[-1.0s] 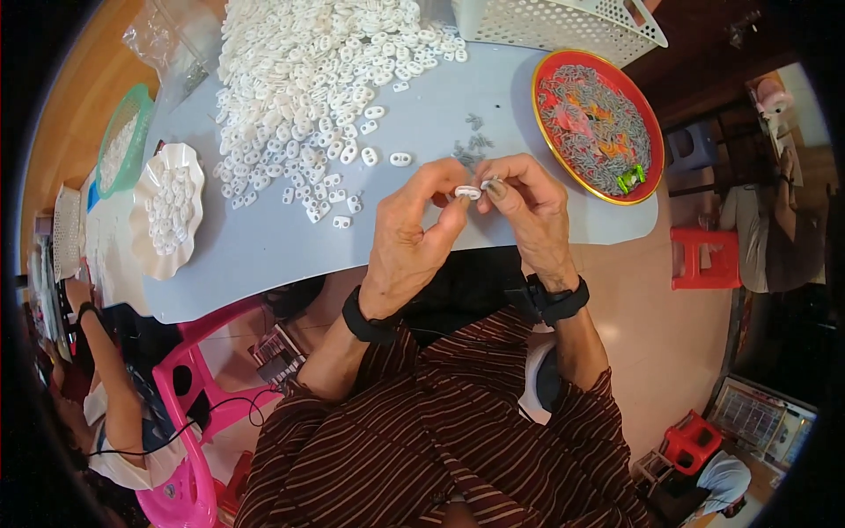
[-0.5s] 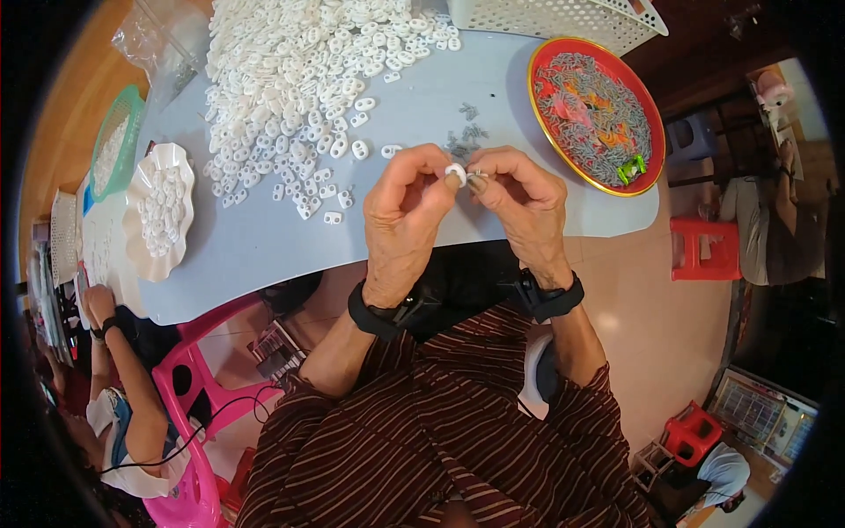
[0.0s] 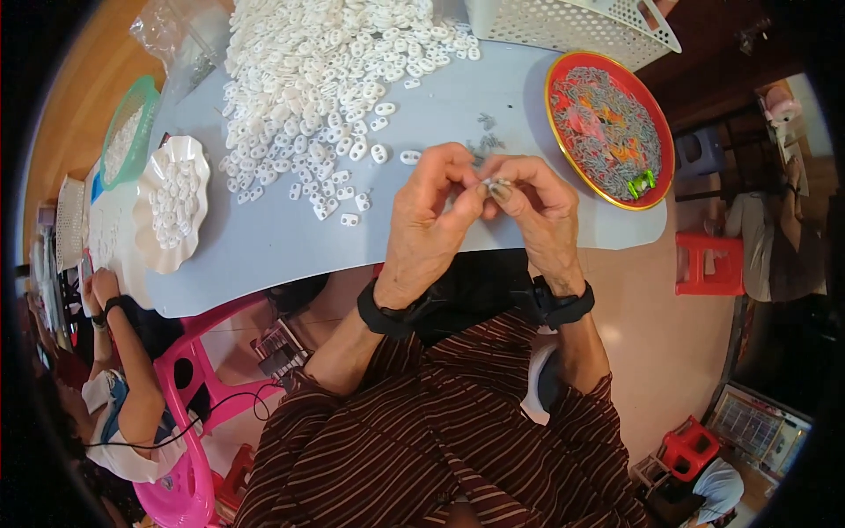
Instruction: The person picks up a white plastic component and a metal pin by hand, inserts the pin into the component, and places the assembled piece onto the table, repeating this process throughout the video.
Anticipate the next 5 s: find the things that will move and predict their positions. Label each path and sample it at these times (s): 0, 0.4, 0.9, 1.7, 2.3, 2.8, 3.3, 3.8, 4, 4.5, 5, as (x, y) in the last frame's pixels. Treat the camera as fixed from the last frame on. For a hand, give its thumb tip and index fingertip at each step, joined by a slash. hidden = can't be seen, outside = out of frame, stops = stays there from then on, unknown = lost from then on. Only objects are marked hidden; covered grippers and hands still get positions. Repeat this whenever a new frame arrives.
white oval two-hole plastic shell: (479, 186) (485, 187) (483, 169) (482, 177) (484, 185) (484, 185) (486, 181) (488, 185) (486, 185) (485, 190) (487, 199)
small white plastic insert with metal spring pin: (496, 186) (514, 190) (487, 192) (484, 198) (485, 201) (484, 200) (486, 196) (485, 200) (483, 200) (483, 202) (485, 207)
left hand: (477, 185)/(474, 173) (475, 191)/(478, 198) (469, 168)/(479, 180) (470, 173)/(472, 190) (475, 183)/(473, 202) (469, 184)/(476, 195) (474, 180)/(479, 194) (476, 182)/(471, 198) (474, 181)/(470, 201) (473, 183)/(467, 200) (475, 187)/(470, 208)
right hand: (493, 192)/(490, 181) (509, 193)/(509, 186) (492, 191)/(492, 182) (488, 197)/(498, 175) (490, 198)/(493, 175) (493, 198)/(493, 173) (492, 194)/(497, 172) (491, 197)/(494, 176) (487, 200)/(492, 174) (473, 213)/(482, 178) (472, 212)/(487, 187)

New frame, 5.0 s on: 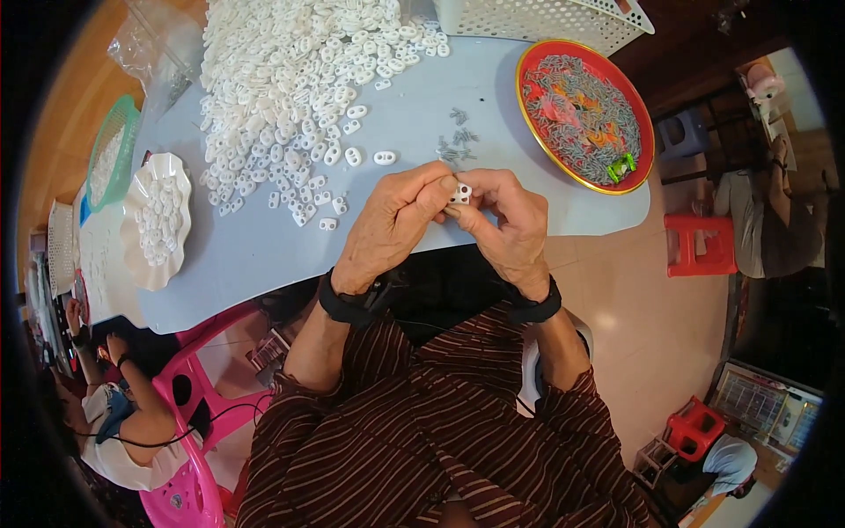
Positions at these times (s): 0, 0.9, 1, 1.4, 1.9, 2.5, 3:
white oval two-hole plastic shell: (462, 191) (462, 194) (461, 195) (463, 200) (460, 191) (466, 174) outside
left hand: (449, 180)/(447, 201) (449, 184)/(449, 205) (447, 186)/(449, 205) (445, 190)/(443, 211) (444, 184)/(449, 206) (451, 186)/(456, 195) (445, 207)/(444, 212)
right hand: (449, 205)/(462, 179) (447, 205)/(463, 184) (448, 206)/(461, 186) (449, 205)/(462, 190) (461, 191)/(461, 178) (469, 180)/(463, 170) outside

